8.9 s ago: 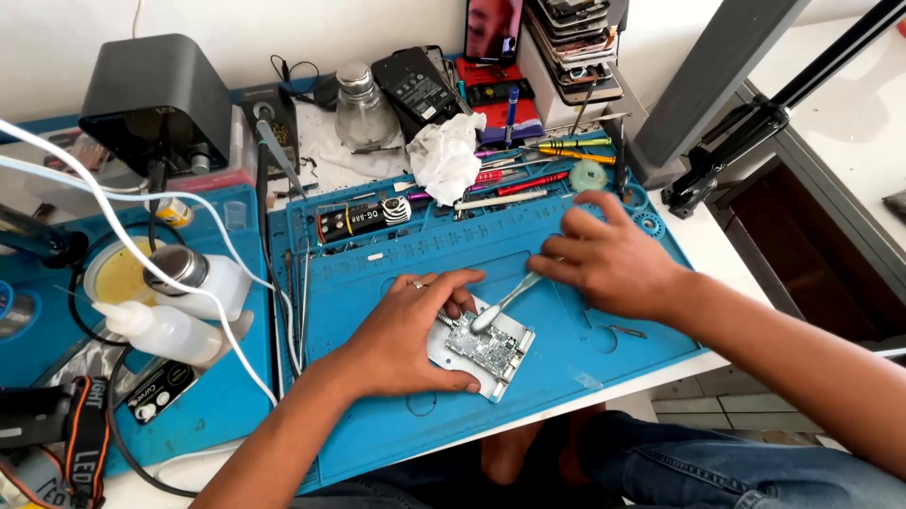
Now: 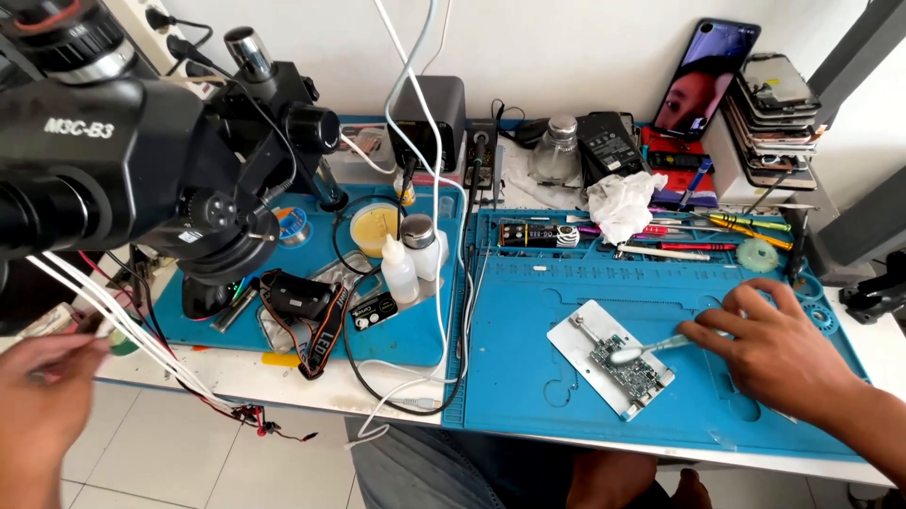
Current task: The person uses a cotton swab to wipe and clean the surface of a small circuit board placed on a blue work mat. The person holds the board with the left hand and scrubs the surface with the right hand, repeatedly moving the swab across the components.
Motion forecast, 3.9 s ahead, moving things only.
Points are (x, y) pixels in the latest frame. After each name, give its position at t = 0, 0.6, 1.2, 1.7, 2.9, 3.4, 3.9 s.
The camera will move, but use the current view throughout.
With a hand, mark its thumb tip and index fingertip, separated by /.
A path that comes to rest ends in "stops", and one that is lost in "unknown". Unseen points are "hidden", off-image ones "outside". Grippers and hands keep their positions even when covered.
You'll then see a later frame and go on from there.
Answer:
light blue toothbrush: (651, 348) (643, 362) (640, 352) (652, 329) (647, 331) (630, 350) (631, 340)
thin white stick: (109, 320) (156, 305) (148, 306) (171, 307) (171, 307) hidden hidden
left hand: (54, 307)/(58, 297) (153, 317)/(146, 316) (166, 314)/(151, 314) (345, 454)/(345, 402) (585, 377)/(631, 309) (586, 373)/(633, 309) (579, 379)/(613, 294)
right hand: (733, 334)/(688, 319) (728, 345)/(686, 334) (732, 342)/(683, 323) (720, 316)/(690, 318) (725, 326)/(672, 307) (692, 327)/(669, 324) (717, 327)/(676, 315)

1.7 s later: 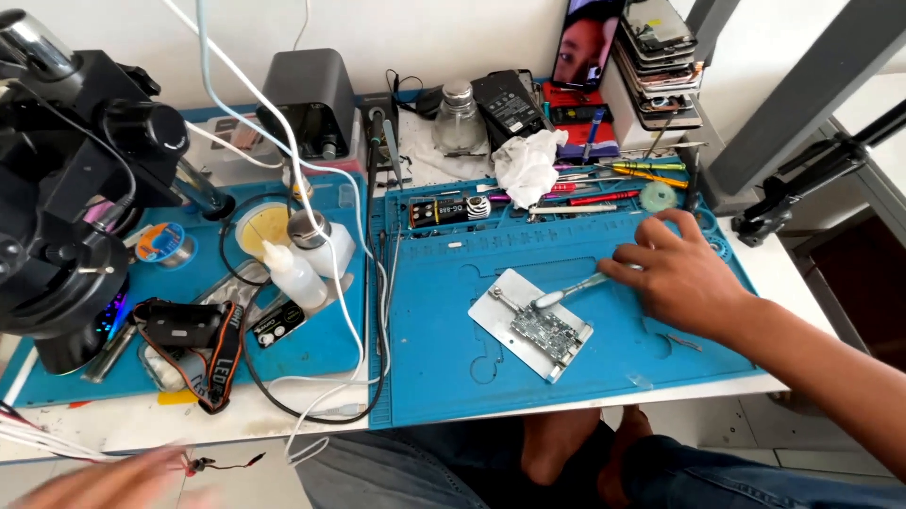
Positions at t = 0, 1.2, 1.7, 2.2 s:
light blue toothbrush: (571, 290) (567, 292) (551, 315) (552, 305)
left hand: (243, 505)/(232, 448) (507, 354)/(543, 276) (508, 349)/(546, 275) (502, 356)/(525, 264)
right hand: (628, 266)/(604, 273) (636, 274)/(586, 265) (604, 283)/(584, 284) (627, 278)/(590, 273)

